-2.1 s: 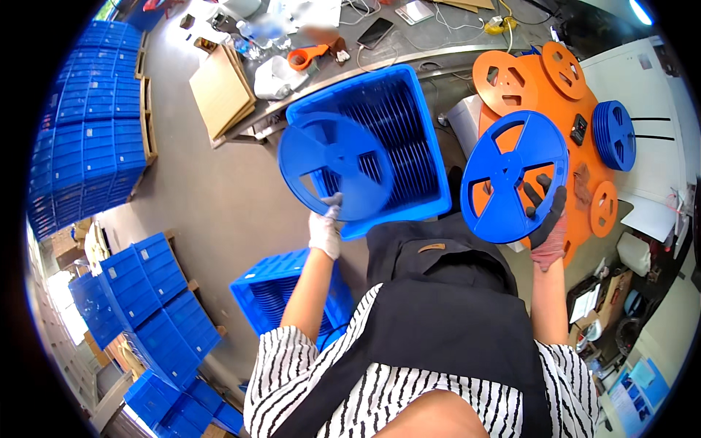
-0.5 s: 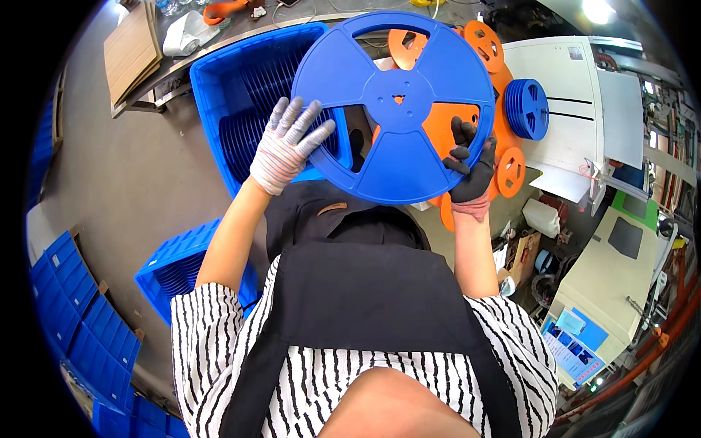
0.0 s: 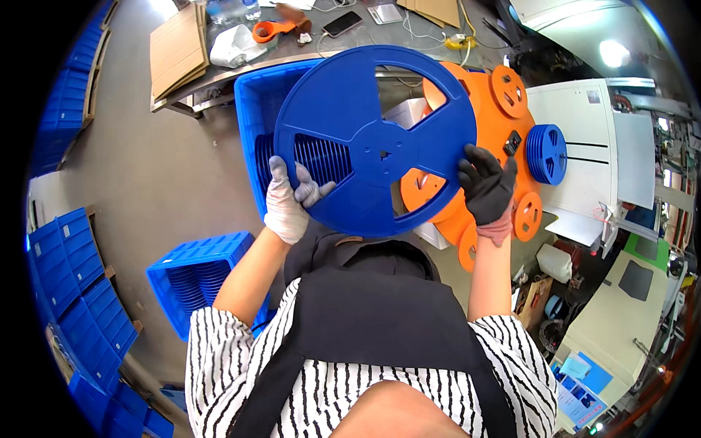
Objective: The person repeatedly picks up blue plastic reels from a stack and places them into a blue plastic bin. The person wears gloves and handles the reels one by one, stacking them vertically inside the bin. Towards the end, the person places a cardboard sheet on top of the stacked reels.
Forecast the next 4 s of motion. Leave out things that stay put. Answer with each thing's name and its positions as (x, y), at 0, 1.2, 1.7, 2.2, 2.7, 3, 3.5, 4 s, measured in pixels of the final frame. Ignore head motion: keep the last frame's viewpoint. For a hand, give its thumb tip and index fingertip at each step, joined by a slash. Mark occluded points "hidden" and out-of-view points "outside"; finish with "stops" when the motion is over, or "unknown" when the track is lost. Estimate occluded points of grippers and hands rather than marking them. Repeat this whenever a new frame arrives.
blue plastic reel: (380, 148) (280, 133) hidden hidden hidden hidden hidden hidden
left hand: (275, 156)/(304, 176) (265, 133)/(276, 147) (277, 171)/(259, 181) (256, 267)/(259, 269) (215, 294)/(218, 292) (242, 299)/(244, 298) (259, 266)/(256, 272) (249, 257)/(252, 261)
right hand: (517, 161)/(480, 147) (423, 203)/(420, 217) (411, 182)/(407, 194) (317, 135)/(314, 149) (215, 234)/(219, 235) (182, 254)/(184, 245) (177, 272)/(167, 263) (173, 254)/(173, 244)

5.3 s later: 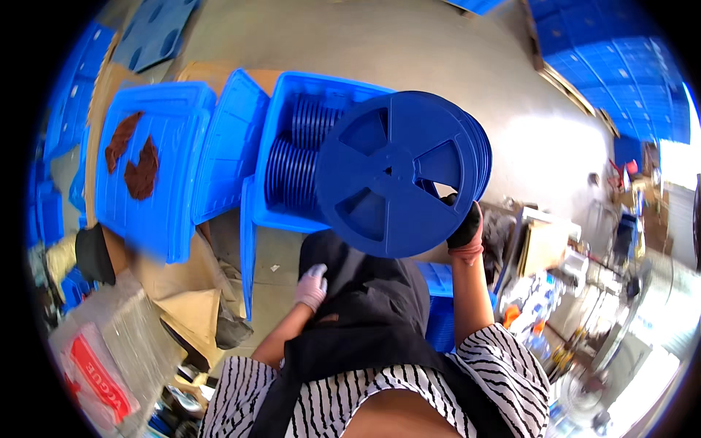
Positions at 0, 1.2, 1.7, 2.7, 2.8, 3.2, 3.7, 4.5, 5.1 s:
stack of blue plastic reels: (401, 173) (399, 425) (404, 435) (423, 413) (421, 408) (421, 416) (414, 416) (406, 413) (403, 414)
blue plastic reel: (389, 172) (398, 423) (407, 432) (435, 414) (433, 411) (466, 381) (464, 377) (452, 326) (444, 322)
blue plastic reel: hidden hidden hidden hidden hidden (425, 412) (417, 412) (409, 409) (405, 411)
left hand: (324, 278)/(323, 265) (401, 432)/(420, 426) (364, 429)/(389, 429) (426, 399)/(431, 403) (427, 398)/(431, 402) (445, 378)/(450, 377) (445, 373)/(447, 367) (430, 327)/(434, 324) (427, 324)/(433, 318)
right hand: (458, 204)/(451, 202) outside outside outside/(431, 428) (424, 434)/(428, 423) (417, 437)/(418, 432) outside/(410, 435) (402, 437)/(400, 431) outside/(396, 435)

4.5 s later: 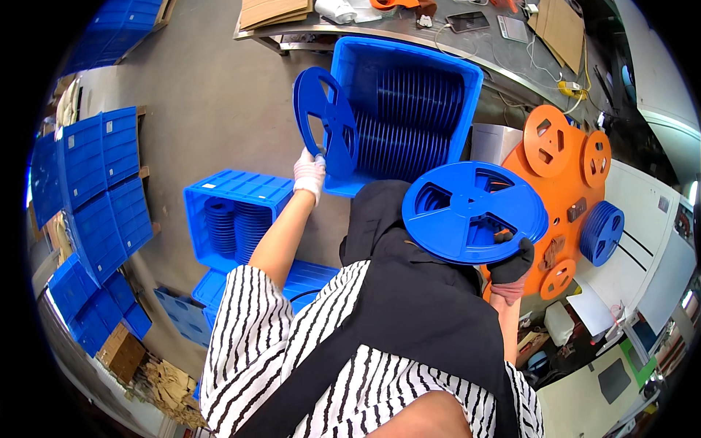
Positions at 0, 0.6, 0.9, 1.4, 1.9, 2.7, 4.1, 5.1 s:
stack of blue plastic reels: (475, 210) (479, 215) (492, 207) (479, 209) (460, 213) (460, 208) (488, 223) (490, 216)
blue plastic reel: (326, 118) (358, 109) (373, 96) hidden hidden hidden hidden hidden
blue plastic reel: (471, 203) (475, 208) (490, 201) (476, 210) (451, 211) (454, 202) (335, 122) (362, 112)
left hand: (318, 155)/(319, 147) (354, 137)/(349, 126) (369, 139)/(364, 110) (372, 159)/(380, 132) (428, 269)/(461, 250) (365, 213)/(380, 205) (333, 162)/(334, 154) (323, 168)/(325, 158)
right hand: (525, 239)/(513, 235) (525, 250)/(516, 245) (538, 268)/(532, 256) (542, 276)/(529, 253) (529, 278)/(511, 250) (547, 255)/(532, 247) (542, 256)/(529, 255) (541, 247)/(529, 246)

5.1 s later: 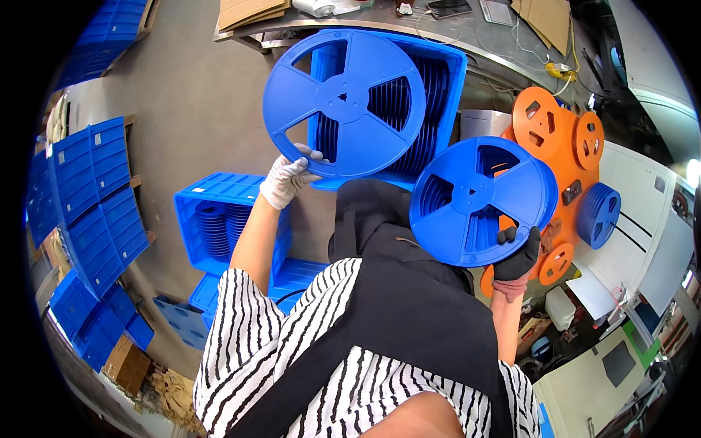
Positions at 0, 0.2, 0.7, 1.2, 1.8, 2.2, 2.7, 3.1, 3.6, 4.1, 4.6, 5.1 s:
stack of blue plastic reels: (482, 199) (480, 200) (478, 201) (446, 202) (438, 209) (438, 196) (441, 194) (435, 199) (432, 205) (438, 213) (440, 213) (443, 208)
blue plastic reel: (343, 100) (330, 100) (333, 95) (347, 88) (349, 80) hidden hidden hidden hidden hidden hidden hidden
small bunch of blue plastic reels: hidden hidden hidden (359, 81) (357, 81) (340, 81) (338, 91) (346, 88) (339, 99) (328, 112) (342, 92) (354, 93)
blue plastic reel: (473, 194) (471, 195) (470, 195) (434, 201) (424, 211) (427, 194) (429, 191) (423, 197) (421, 201) (428, 209) stops
left hand: (306, 160)/(308, 149) (303, 156)/(304, 147) (330, 130)/(329, 125) (347, 110)/(345, 109) (354, 94)/(343, 85) (319, 103)/(314, 96) (284, 142)/(283, 129) (290, 149)/(291, 132) (287, 152)/(284, 139) (296, 134)/(294, 124) (327, 95)/(321, 89) (343, 98)/(335, 96)
right hand: (538, 229)/(525, 229) (536, 232)/(523, 230) (532, 232)/(518, 234) (494, 227)/(478, 231) (474, 244)/(461, 242) (477, 226)/(459, 230) (485, 226)/(465, 231) (481, 233)/(461, 235) (478, 236)/(458, 238) (478, 243)/(462, 243) (480, 242)/(464, 243) (482, 236)/(466, 238)

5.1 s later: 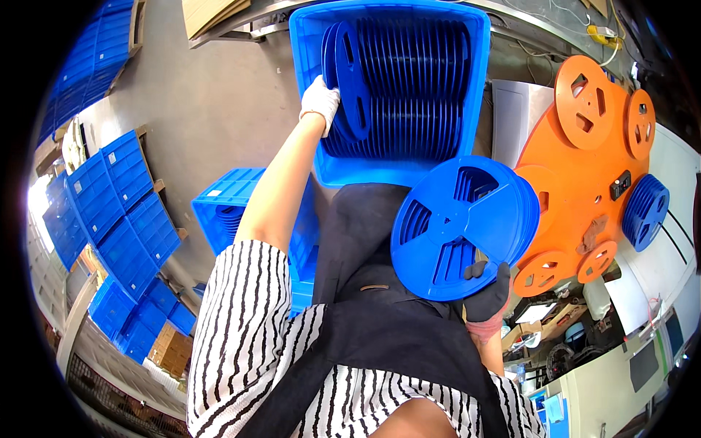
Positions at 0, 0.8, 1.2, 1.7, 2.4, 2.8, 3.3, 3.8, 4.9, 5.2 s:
stack of blue plastic reels: (463, 227) (462, 208) (447, 230) (420, 266) (424, 236) (495, 250) (479, 228) (490, 221) (471, 206) (440, 211)
blue plastic reel: (449, 222) (465, 205) (441, 228) (415, 258) (410, 238) (310, 171) (309, 149) (311, 101) hidden hidden
blue plastic reel: hidden hidden hidden hidden hidden (480, 230) (466, 220) (477, 214) (467, 207) (449, 207)
left hand: (337, 87)/(328, 85) (304, 172)/(291, 143) (303, 219)/(286, 190) (399, 300)/(426, 285) (317, 248)/(333, 239) (275, 257)/(278, 242) (275, 233)/(282, 219) (313, 151)/(314, 143) (320, 163)/(311, 132) (299, 195)/(289, 184)
right hand: (509, 265)/(488, 267) (534, 281)/(518, 264) (528, 302)/(507, 288) (495, 330)/(473, 310) (544, 314)/(522, 283) (553, 288)/(527, 261) (546, 262)/(521, 243) (541, 246)/(516, 234) (557, 277)/(538, 261) (550, 287)/(527, 265)

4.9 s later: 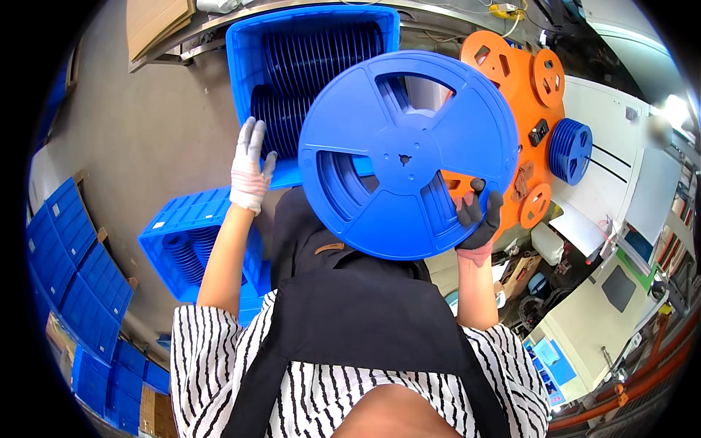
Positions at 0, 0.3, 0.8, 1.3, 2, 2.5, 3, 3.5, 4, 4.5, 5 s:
stack of blue plastic reels: (407, 157) (383, 161) (365, 170) (438, 170) (431, 173) (429, 174) (439, 166) (439, 155) (409, 148) (388, 150) (381, 155)
blue plastic reel: (404, 159) (389, 158) (367, 158) (305, 132) (280, 141) (244, 131) (252, 94) (265, 87) hidden hidden hidden
blue plastic reel: hidden hidden hidden (416, 165) (415, 167) (417, 170) (428, 165) (426, 155) (413, 146) (384, 155) (376, 157)
left hand: (268, 153)/(260, 122) (257, 179)/(254, 157) (257, 212)/(273, 204) (265, 228)/(264, 215) (250, 230)/(245, 210) (245, 186)/(241, 172) (252, 130)/(247, 120) (268, 122)/(250, 107) (252, 151)/(230, 123) (276, 199)/(298, 194) (284, 209)/(296, 198)
right hand: (498, 194)/(476, 184) (494, 198)/(468, 185) (489, 202)/(453, 189) (499, 206)/(462, 183) (490, 194)/(460, 180) (481, 187)/(453, 178) (483, 183)/(458, 178) (511, 187)/(475, 182) (508, 195)/(492, 178) (512, 191)/(469, 185) (515, 191)/(461, 177)

